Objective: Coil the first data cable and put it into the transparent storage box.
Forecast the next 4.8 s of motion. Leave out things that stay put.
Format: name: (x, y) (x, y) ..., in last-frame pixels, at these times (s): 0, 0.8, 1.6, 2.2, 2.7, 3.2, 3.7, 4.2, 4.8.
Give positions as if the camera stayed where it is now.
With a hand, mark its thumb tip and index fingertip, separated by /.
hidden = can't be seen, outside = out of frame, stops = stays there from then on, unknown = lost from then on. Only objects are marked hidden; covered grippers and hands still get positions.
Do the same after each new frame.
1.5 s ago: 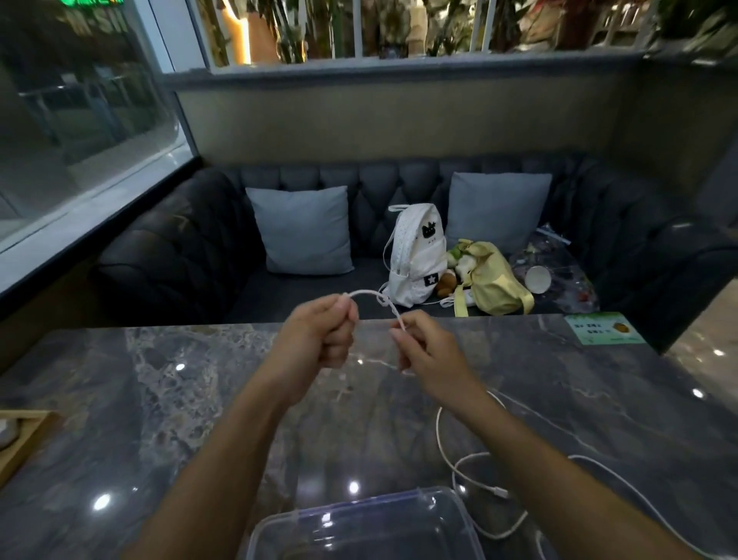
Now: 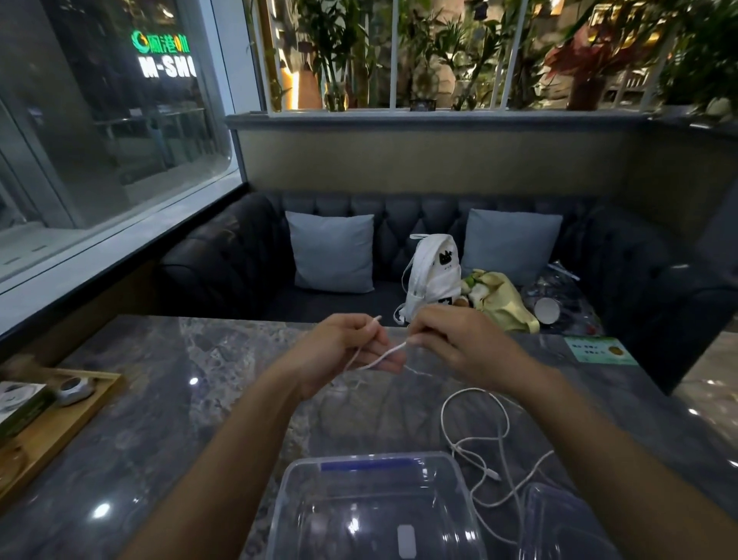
white data cable: (390, 352) (390, 350) (393, 356) (399, 360) (394, 344) (395, 375) (394, 387) (384, 368) (333, 345)
left hand: (378, 324)/(388, 345) (387, 341)/(396, 360) (374, 337)/(345, 359) (370, 349)/(344, 372) (378, 334)/(353, 368) (378, 343)/(369, 364) (380, 362)/(371, 378) (360, 342)/(352, 359) (287, 325)/(283, 332)
right hand: (407, 333)/(410, 336) (396, 336)/(390, 337) (396, 355)/(391, 364) (395, 358)/(397, 373) (401, 331)/(416, 349) (385, 358)/(384, 368) (391, 371)/(394, 376) (426, 367)/(435, 346) (431, 376)/(434, 382)

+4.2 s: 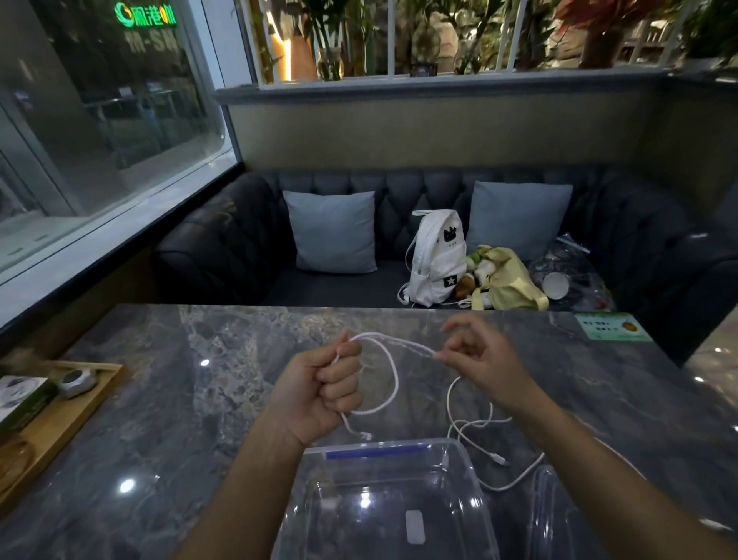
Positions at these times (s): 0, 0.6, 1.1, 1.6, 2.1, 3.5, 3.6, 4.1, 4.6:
white data cable: (386, 358) (332, 335) (355, 389) (387, 375) (370, 368) (317, 335) (317, 339) (333, 391) (364, 395)
left hand: (359, 334)/(350, 353) (282, 315)/(276, 325) (355, 326)/(370, 348) (374, 337)/(370, 370) (357, 338)/(341, 367) (277, 300)/(267, 323) (273, 301)/(269, 325) (342, 329)/(351, 359) (366, 348)/(358, 388)
right hand: (431, 356)/(441, 334) (436, 365)/(440, 371) (387, 376)/(400, 379) (391, 337)/(394, 337) (429, 329)/(431, 320) (429, 364)/(401, 342) (431, 391)/(404, 375) (362, 410)/(356, 414) (363, 362)/(368, 358)

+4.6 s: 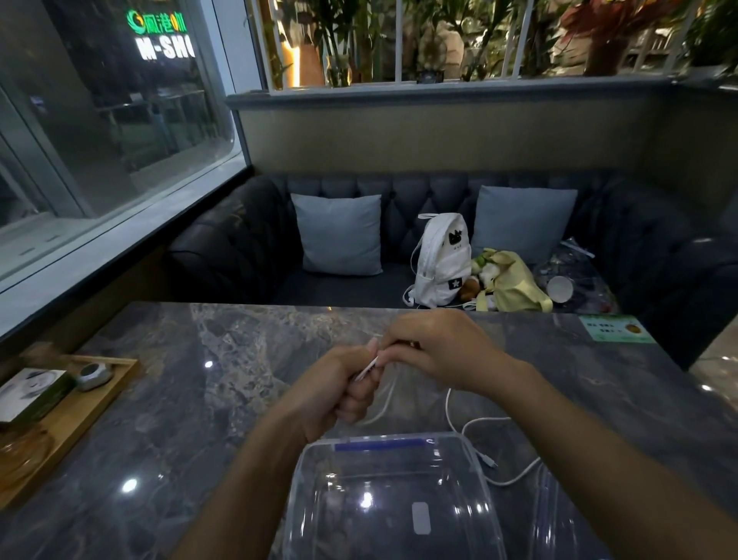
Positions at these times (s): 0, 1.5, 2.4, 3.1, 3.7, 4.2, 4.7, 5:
white data cable: (376, 383) (390, 392) (389, 391) (374, 400) (356, 398) (368, 398) (383, 406) (383, 406)
left hand: (377, 340)/(371, 376) (374, 341)/(343, 372) (385, 331)/(367, 374) (366, 345)/(342, 391) (343, 346)/(330, 386) (359, 355)/(350, 389) (371, 365)/(357, 395) (370, 362)/(352, 390)
right hand: (375, 352)/(379, 349) (395, 355)/(399, 384) (414, 375)/(415, 399) (394, 407)/(386, 369) (398, 438)/(407, 442) (369, 391)/(389, 388) (387, 406)/(380, 364) (371, 413)/(366, 383)

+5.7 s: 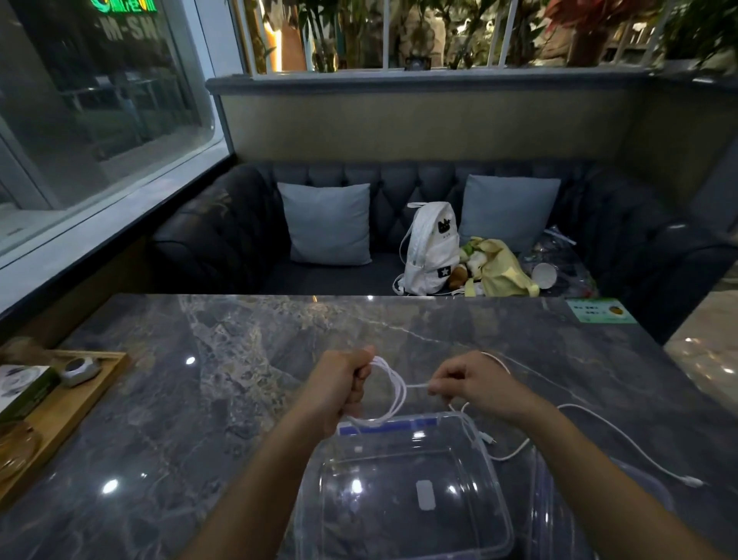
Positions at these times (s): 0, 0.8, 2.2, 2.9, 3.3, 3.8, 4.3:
white data cable: (384, 390) (415, 403) (415, 390) (425, 399) (427, 417) (390, 452) (395, 427)
left hand: (371, 348)/(360, 375) (410, 351)/(404, 383) (415, 389)/(400, 398) (377, 412)/(401, 391) (385, 411)/(379, 429) (362, 415)/(388, 449) (364, 418)/(384, 426)
right hand: (427, 385)/(429, 396) (416, 382)/(419, 401) (424, 376)/(425, 396) (440, 385)/(446, 408) (445, 402)/(452, 430) (415, 431)/(416, 446) (444, 424)/(416, 406)

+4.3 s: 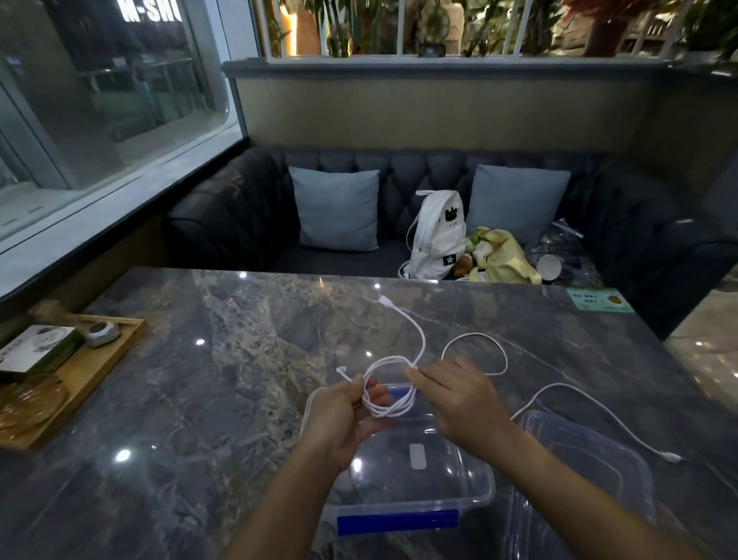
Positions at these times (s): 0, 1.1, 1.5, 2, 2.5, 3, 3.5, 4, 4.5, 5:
white data cable: (390, 387) (405, 394) (410, 394) (405, 401) (403, 384) (407, 379) (403, 379) (399, 379) (421, 389) (424, 406)
left hand: (362, 379)/(380, 386) (397, 374)/(411, 370) (400, 369)/(423, 383) (399, 377)/(421, 390) (402, 360)/(413, 379) (402, 355)/(411, 371) (390, 355)/(390, 362) (370, 349)/(373, 343) (428, 377)/(416, 391) (417, 385)/(429, 397)
right hand: (435, 384)/(410, 368) (414, 380)/(418, 391) (420, 381)/(418, 370) (417, 401)/(418, 403) (419, 363)/(415, 364) (416, 345)/(423, 353) (406, 351)/(411, 355) (413, 345)/(414, 353) (425, 345)/(427, 356) (419, 356)/(425, 366)

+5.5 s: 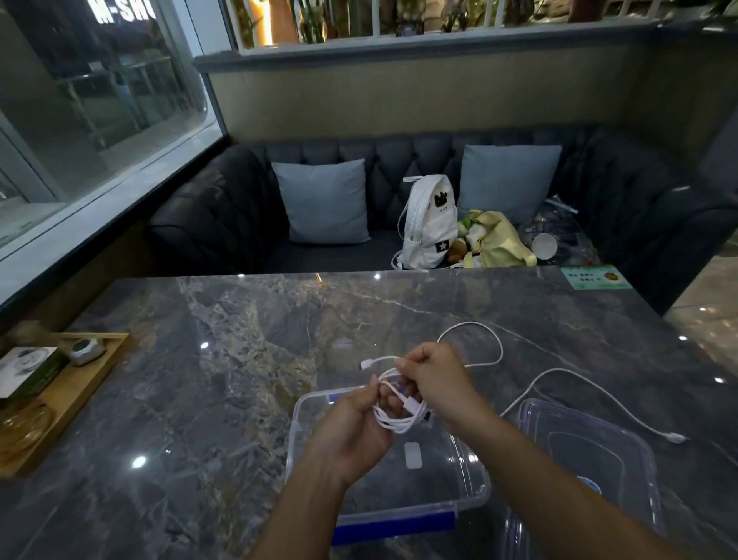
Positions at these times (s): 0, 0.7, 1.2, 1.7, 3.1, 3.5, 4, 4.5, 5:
white data cable: (400, 403) (399, 411) (388, 403) (400, 419) (396, 442) (390, 432) (400, 417) (419, 415) (410, 415)
left hand: (385, 373)/(406, 375) (380, 382)/(397, 379) (371, 367)/(365, 371) (384, 378)/(389, 396) (387, 416)/(408, 409) (388, 402)/(404, 401) (385, 380)/(386, 392) (415, 402)/(429, 398) (383, 381)/(386, 377)
right hand: (395, 359)/(403, 369) (397, 368)/(404, 375) (393, 363)/(389, 362) (408, 390)/(392, 388) (398, 426)/(391, 423) (395, 407)/(387, 408) (392, 383)/(398, 383) (402, 394)/(404, 360) (401, 383)/(417, 380)

